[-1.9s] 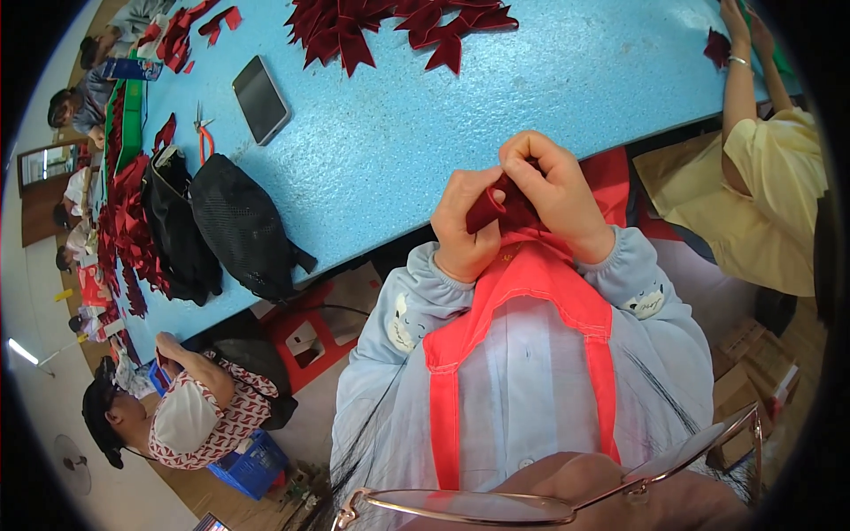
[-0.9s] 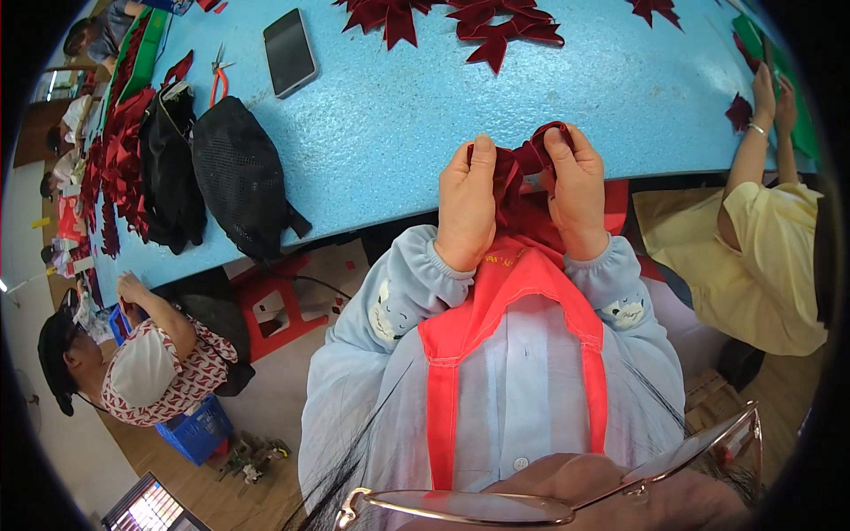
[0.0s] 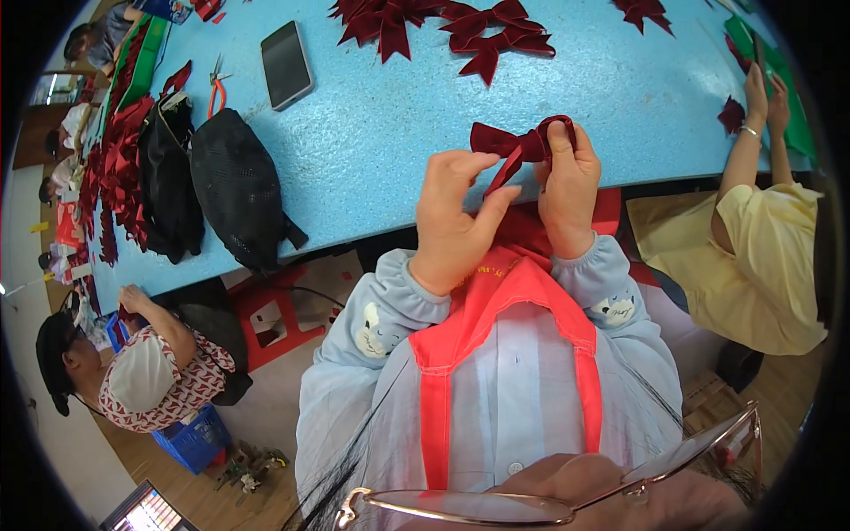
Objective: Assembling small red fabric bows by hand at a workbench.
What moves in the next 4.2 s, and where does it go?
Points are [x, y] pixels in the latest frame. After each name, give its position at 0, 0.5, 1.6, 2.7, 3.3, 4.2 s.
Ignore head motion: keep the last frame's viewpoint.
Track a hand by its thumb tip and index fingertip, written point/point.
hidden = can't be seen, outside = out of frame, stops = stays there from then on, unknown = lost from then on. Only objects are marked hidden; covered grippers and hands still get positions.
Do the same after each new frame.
dark red velvet bow: [526, 146] [508, 146] [498, 160] [492, 139] [489, 136] [502, 140]
left hand: [496, 172]/[485, 157] [500, 166]/[505, 152] [498, 160]/[501, 153] [453, 171]/[445, 157] [503, 200]/[488, 133] [501, 147]/[499, 128]
right hand: [558, 125]/[551, 130] [522, 139]/[515, 141] [509, 139]/[503, 139] [558, 119]/[550, 112] [538, 152]/[528, 115] [511, 126]/[515, 124]

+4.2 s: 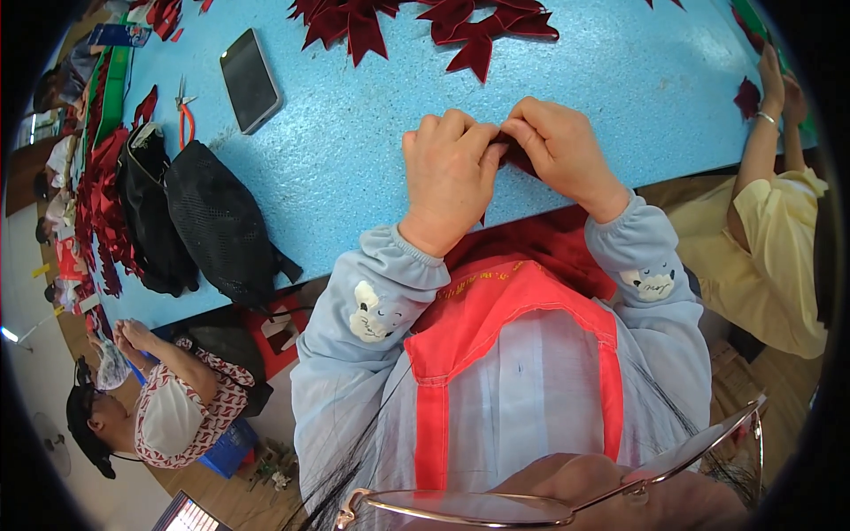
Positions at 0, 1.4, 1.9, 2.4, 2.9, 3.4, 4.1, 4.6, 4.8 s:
dark red velvet bow: [502, 143] [501, 154] [499, 156] [504, 161] [503, 157] [508, 145] [480, 150] [487, 149] [492, 146]
left hand: [502, 152]/[498, 130] [508, 171]/[495, 140] [498, 168]/[499, 153] [500, 169]/[498, 158] [504, 167]/[502, 140] [504, 183]/[512, 138] [452, 178]/[448, 175] [434, 145]/[419, 140] [466, 160]/[452, 150]
right hand: [512, 127]/[516, 124] [523, 149]/[517, 132] [515, 160]/[512, 151] [511, 161]/[510, 151] [511, 130]/[519, 125] [547, 191]/[546, 179] [525, 175]/[505, 156] [574, 129]/[566, 103] [536, 129]/[524, 103]

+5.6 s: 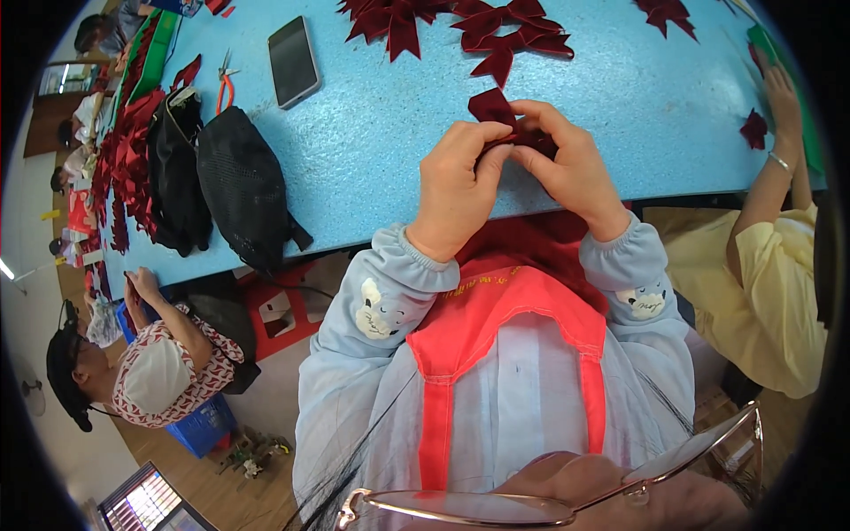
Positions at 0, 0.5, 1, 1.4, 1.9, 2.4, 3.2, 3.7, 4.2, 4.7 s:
dark red velvet bow: [509, 130] [512, 137] [517, 153] [536, 146] [530, 144] [530, 136] [532, 143] [535, 139] [541, 138] [542, 148]
left hand: [502, 144]/[499, 140] [508, 141]/[507, 148] [492, 168]/[486, 158] [520, 181]/[535, 155] [514, 174]/[527, 150] [512, 179]/[533, 149] [515, 186]/[530, 151] [522, 177]/[533, 155] [530, 171]/[532, 161] [527, 173]/[531, 166]
right hand: [520, 153]/[513, 111] [527, 160]/[524, 107] [566, 144]/[565, 99] [591, 166]/[581, 150] [563, 148]/[553, 115] [557, 141]/[549, 116] [568, 144]/[564, 124] [568, 138]/[563, 124] [563, 141]/[565, 131] [557, 144]/[546, 127]

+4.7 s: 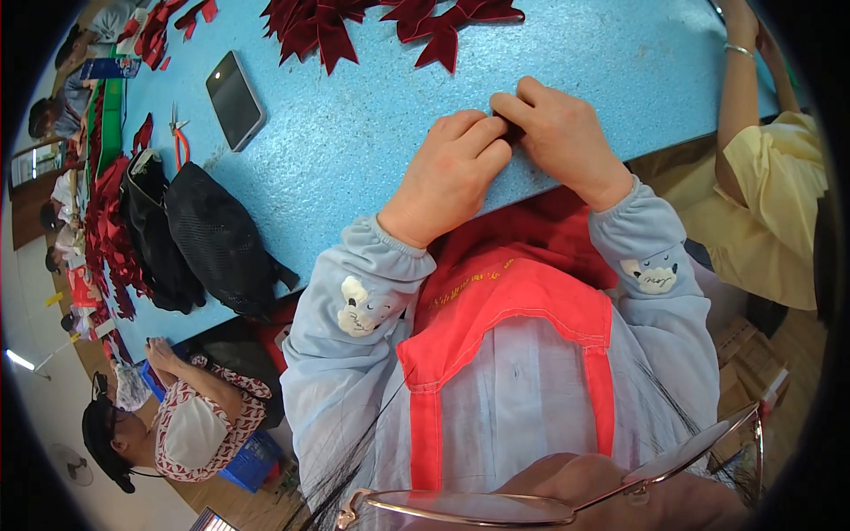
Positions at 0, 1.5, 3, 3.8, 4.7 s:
dark red velvet bow: [510, 130] [543, 138] [509, 180] [495, 183] [499, 225]
left hand: [500, 161]/[502, 153] [543, 159]/[529, 131] [490, 203]/[489, 178] [477, 199]/[470, 192] [475, 230]/[478, 229]
right hand: [527, 121]/[510, 105] [569, 153]/[555, 112] [541, 155]/[534, 149] [515, 188]/[504, 166] [517, 232]/[511, 211]

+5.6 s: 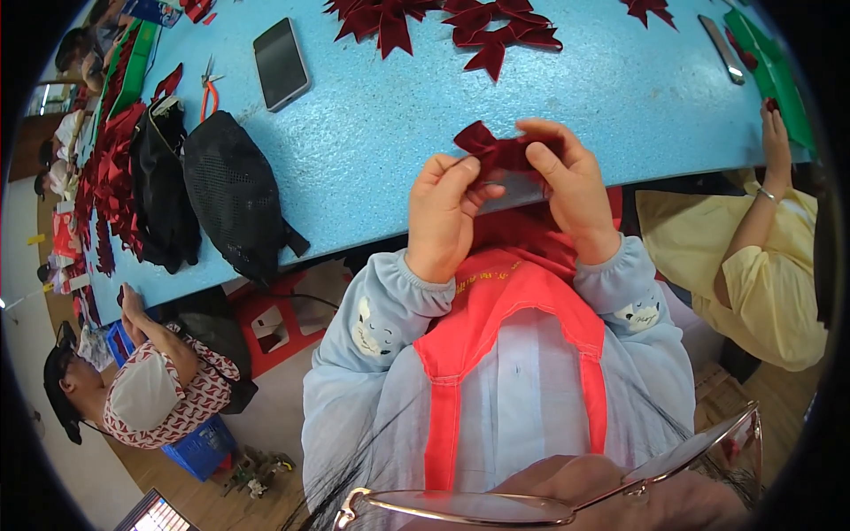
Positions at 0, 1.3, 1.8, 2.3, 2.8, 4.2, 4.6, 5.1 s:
dark red velvet bow: [502, 153] [489, 166] [503, 166] [509, 160] [506, 159] [476, 169] [481, 159] [503, 148]
left hand: [474, 160]/[473, 165] [466, 172]/[453, 146] [484, 189]/[495, 163] [492, 186]/[512, 153] [491, 181]/[507, 157] [453, 215]/[450, 207] [466, 182]/[455, 182] [469, 141]/[476, 135]
right hand: [534, 149]/[523, 137] [527, 155]/[522, 138] [570, 167]/[567, 150] [542, 186]/[538, 169] [533, 192]/[522, 177] [520, 167]/[508, 147] [509, 170]/[513, 152] [526, 172]/[537, 155]

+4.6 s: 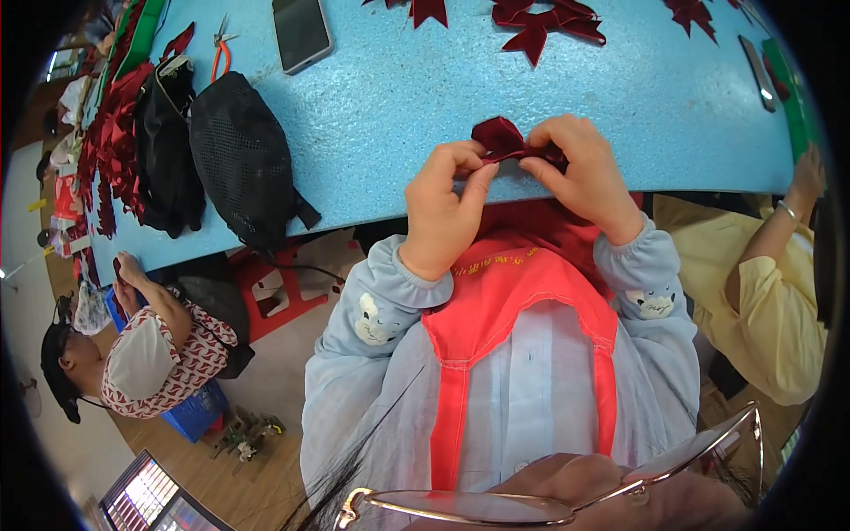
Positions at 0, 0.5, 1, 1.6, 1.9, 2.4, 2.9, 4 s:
dark red velvet bow: [511, 146] [537, 139] [551, 155] [554, 153] [552, 161] [535, 161] [529, 162] [562, 157]
left hand: [494, 168]/[482, 167] [504, 127]/[512, 121] [540, 148]/[534, 108] [543, 156]/[555, 126] [534, 164]/[553, 142] [506, 152]/[519, 133] [481, 146]/[501, 124] [530, 157]/[529, 141]
right hand: [538, 160]/[545, 142] [557, 166]/[570, 150] [559, 170]/[573, 155] [547, 176]/[558, 160] [552, 178]/[565, 163] [547, 184]/[560, 169] [543, 187]/[556, 172] [616, 159]/[620, 137]

